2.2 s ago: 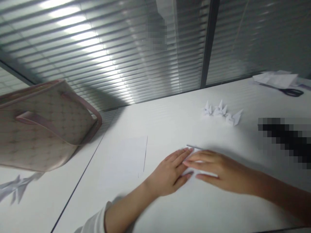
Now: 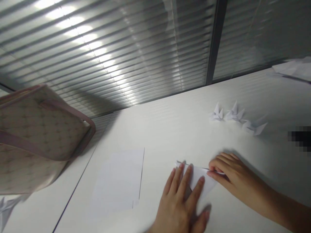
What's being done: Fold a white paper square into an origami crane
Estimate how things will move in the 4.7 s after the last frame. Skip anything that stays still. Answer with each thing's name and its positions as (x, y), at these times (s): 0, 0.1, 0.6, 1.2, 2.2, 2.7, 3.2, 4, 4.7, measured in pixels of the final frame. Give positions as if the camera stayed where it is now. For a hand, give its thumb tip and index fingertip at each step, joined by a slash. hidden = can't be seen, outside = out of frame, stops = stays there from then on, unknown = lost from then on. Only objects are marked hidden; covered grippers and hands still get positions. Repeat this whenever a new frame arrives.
left hand: (203, 211)/(204, 179) (207, 216)/(204, 178) (208, 216)/(203, 179) (208, 213)/(204, 179) (195, 201)/(200, 178) (197, 202)/(199, 177) (203, 212)/(205, 179) (202, 230)/(210, 184) outside/(209, 198)
right hand: (209, 170)/(216, 176) (209, 172)/(215, 177) (213, 175)/(214, 176) (213, 174)/(214, 177) (222, 168)/(226, 170) (222, 164)/(226, 171) (225, 161)/(230, 165) (219, 210)/(202, 179) (220, 205)/(201, 183)

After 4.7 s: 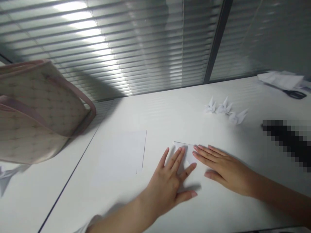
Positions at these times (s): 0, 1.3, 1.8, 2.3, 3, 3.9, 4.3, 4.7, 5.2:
white origami paper square: (188, 153) (190, 151) (204, 162) (206, 163) stops
left hand: (198, 196)/(198, 163) (189, 163)/(189, 161) (203, 189)/(207, 176) (200, 185)/(201, 166) (200, 185)/(200, 163) (197, 185)/(201, 159) stops
right hand: (205, 171)/(193, 155) (200, 156)/(195, 157) (199, 153)/(203, 158) (200, 155)/(200, 157) (200, 155)/(199, 158) (200, 155)/(200, 159) (199, 154)/(199, 159) (203, 152)/(202, 154) (204, 152)/(207, 156)

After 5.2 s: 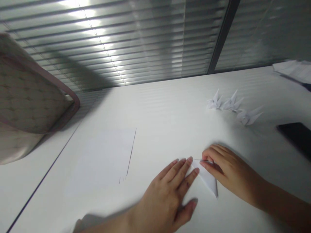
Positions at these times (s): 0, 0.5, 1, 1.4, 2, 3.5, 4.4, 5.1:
white origami paper square: (207, 173) (208, 172) (207, 173) (207, 173) (207, 173) (208, 174) (208, 177) (188, 181)
left hand: (192, 202)/(199, 170) (193, 204)/(199, 171) (194, 203)/(199, 171) (194, 203)/(199, 171) (194, 201)/(201, 171) (193, 192)/(197, 172) (213, 222)/(201, 171) (196, 179)/(184, 179)
right hand: (204, 160)/(207, 165) (205, 161)/(209, 162) (206, 163)/(210, 160) (208, 170)/(211, 161) (207, 176)/(210, 170) (209, 182)/(210, 161) (206, 173)/(199, 171) (199, 180)/(197, 172)

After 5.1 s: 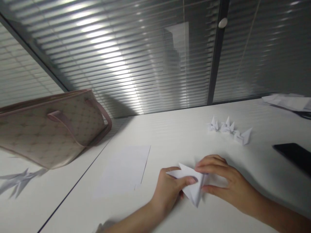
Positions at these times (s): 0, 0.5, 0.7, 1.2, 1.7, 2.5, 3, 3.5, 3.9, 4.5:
white origami paper square: (192, 183) (199, 181) (199, 180) (205, 177) (203, 177) (204, 175) (206, 166) (196, 173) stops
left hand: (196, 176)/(189, 183) (181, 160)/(180, 169) (184, 162)/(178, 154) (193, 177)/(187, 163) (194, 179)/(185, 162) (194, 178)/(190, 165) (196, 188)/(192, 181) (180, 163)/(172, 173) (183, 173)/(186, 164) (184, 196)/(183, 157)
right hand: (202, 185)/(198, 174) (201, 167)/(198, 163) (201, 167)/(200, 174) (206, 162)/(206, 166) (204, 165)/(205, 162) (206, 163)/(208, 162) (217, 149)/(220, 149) (206, 156)/(206, 144) (210, 173)/(202, 153) (218, 182)/(206, 151)

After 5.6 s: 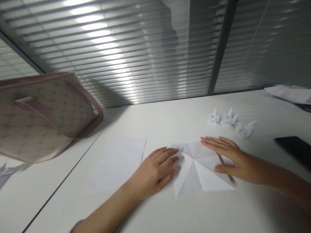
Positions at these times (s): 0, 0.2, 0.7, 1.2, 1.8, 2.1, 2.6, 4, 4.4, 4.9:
white origami paper square: (195, 165) (195, 164) (197, 168) (194, 165) (192, 160) (191, 158) (195, 156) (196, 154) (197, 157) (196, 158)
left hand: (175, 171)/(183, 162) (181, 182)/(190, 162) (177, 184)/(195, 173) (190, 194)/(193, 177) (195, 191)/(189, 175) (193, 188)/(190, 173) (186, 194)/(186, 162) (187, 176)/(189, 158) (178, 171)/(187, 159) (181, 174)/(192, 162)
right hand: (213, 168)/(202, 143) (213, 172)/(200, 147) (226, 212)/(199, 168) (224, 202)/(201, 178) (210, 195)/(201, 185) (210, 184)/(197, 181) (220, 177)/(207, 178) (210, 168)/(197, 155) (209, 183)/(198, 158) (208, 172)/(198, 158)

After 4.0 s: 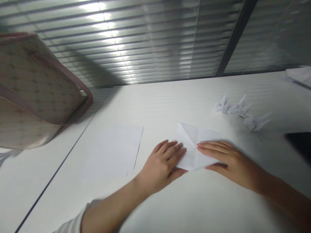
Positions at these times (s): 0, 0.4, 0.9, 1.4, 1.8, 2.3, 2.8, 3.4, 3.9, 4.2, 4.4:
white origami paper square: (197, 148) (199, 155) (198, 157) (211, 160) (203, 163) (210, 181) (213, 183) (215, 207) (210, 195) (209, 186) (205, 179)
left hand: (186, 170)/(188, 152) (177, 168)/(188, 157) (181, 175)/(195, 163) (201, 194)/(197, 173) (194, 182)/(194, 173) (192, 174)/(192, 175) (193, 174)/(197, 172) (181, 159)/(190, 174) (177, 147)/(188, 159) (185, 176)/(190, 161) (199, 214)/(201, 177)
right hand: (209, 162)/(198, 149) (209, 182)/(200, 156) (209, 170)/(200, 156) (229, 168)/(214, 163) (212, 175)/(207, 167) (223, 181)/(223, 183) (224, 183)/(229, 187) (234, 192)/(213, 175) (220, 177)/(210, 169) (211, 167)/(201, 158) (213, 168)/(200, 160)

